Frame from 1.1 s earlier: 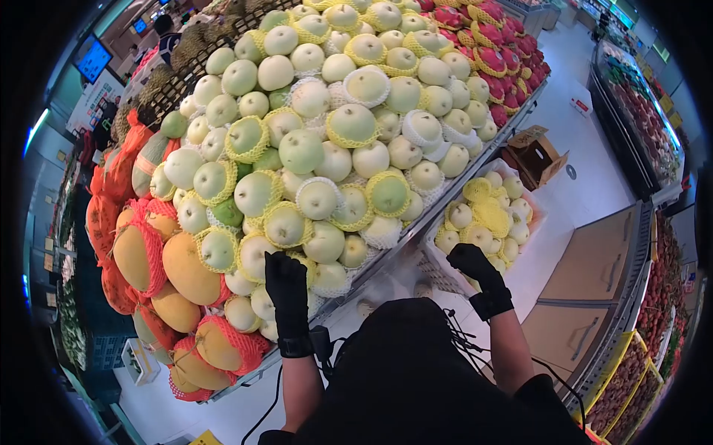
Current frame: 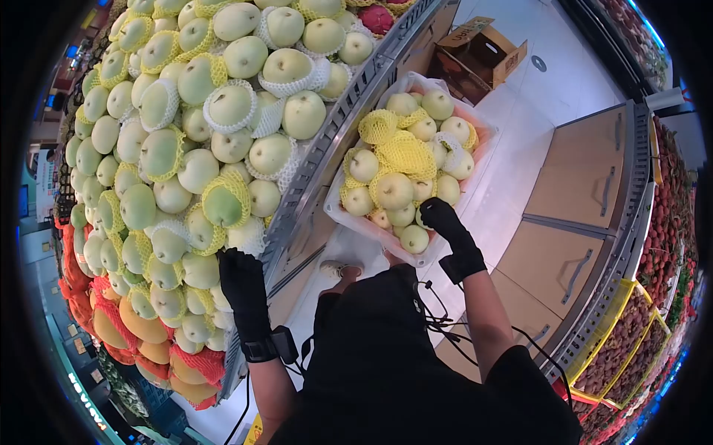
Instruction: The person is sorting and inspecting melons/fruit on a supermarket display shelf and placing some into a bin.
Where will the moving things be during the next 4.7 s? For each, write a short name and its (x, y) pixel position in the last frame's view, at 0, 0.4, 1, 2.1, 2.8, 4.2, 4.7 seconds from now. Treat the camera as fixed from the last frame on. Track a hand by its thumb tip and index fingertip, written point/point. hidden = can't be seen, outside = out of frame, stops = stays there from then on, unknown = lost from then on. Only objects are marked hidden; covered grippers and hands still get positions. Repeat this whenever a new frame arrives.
pale yellow-green melon: (393, 190) (393, 190) (393, 190) (393, 192) (294, 220) (266, 232) (272, 228)
left hand: (222, 254)/(233, 260) (216, 256)/(227, 262) (227, 264)/(239, 269) (225, 273)/(237, 274) (277, 246)/(294, 222) (272, 268)/(251, 236) (259, 262)/(250, 245)
right hand: (421, 210)/(421, 208) (435, 187)/(440, 183) (398, 210)/(409, 174) (388, 211)/(404, 172) (294, 264)/(287, 197) (266, 225)/(258, 214) (278, 195)/(262, 223)

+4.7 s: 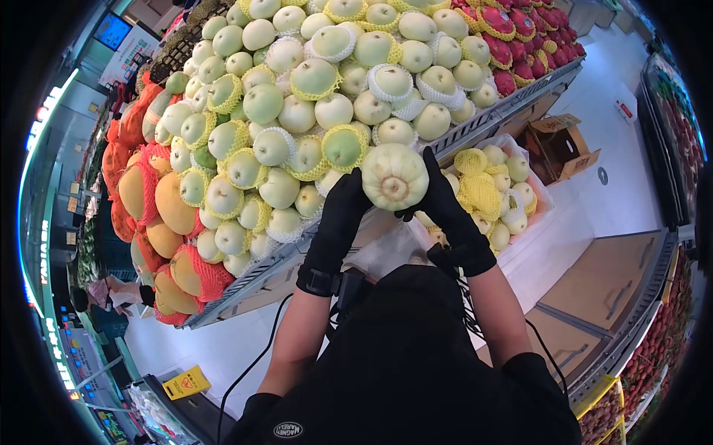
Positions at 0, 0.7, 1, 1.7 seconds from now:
pale yellow-green melon: (394, 177) (397, 171) (382, 181) (377, 176)
left hand: (374, 193)/(374, 177) (375, 182)/(391, 175) (358, 184)/(381, 177) (394, 208)/(353, 152)
right hand: (430, 149)/(395, 166) (394, 185)/(415, 145) (384, 210)/(402, 151) (385, 206)/(398, 151)

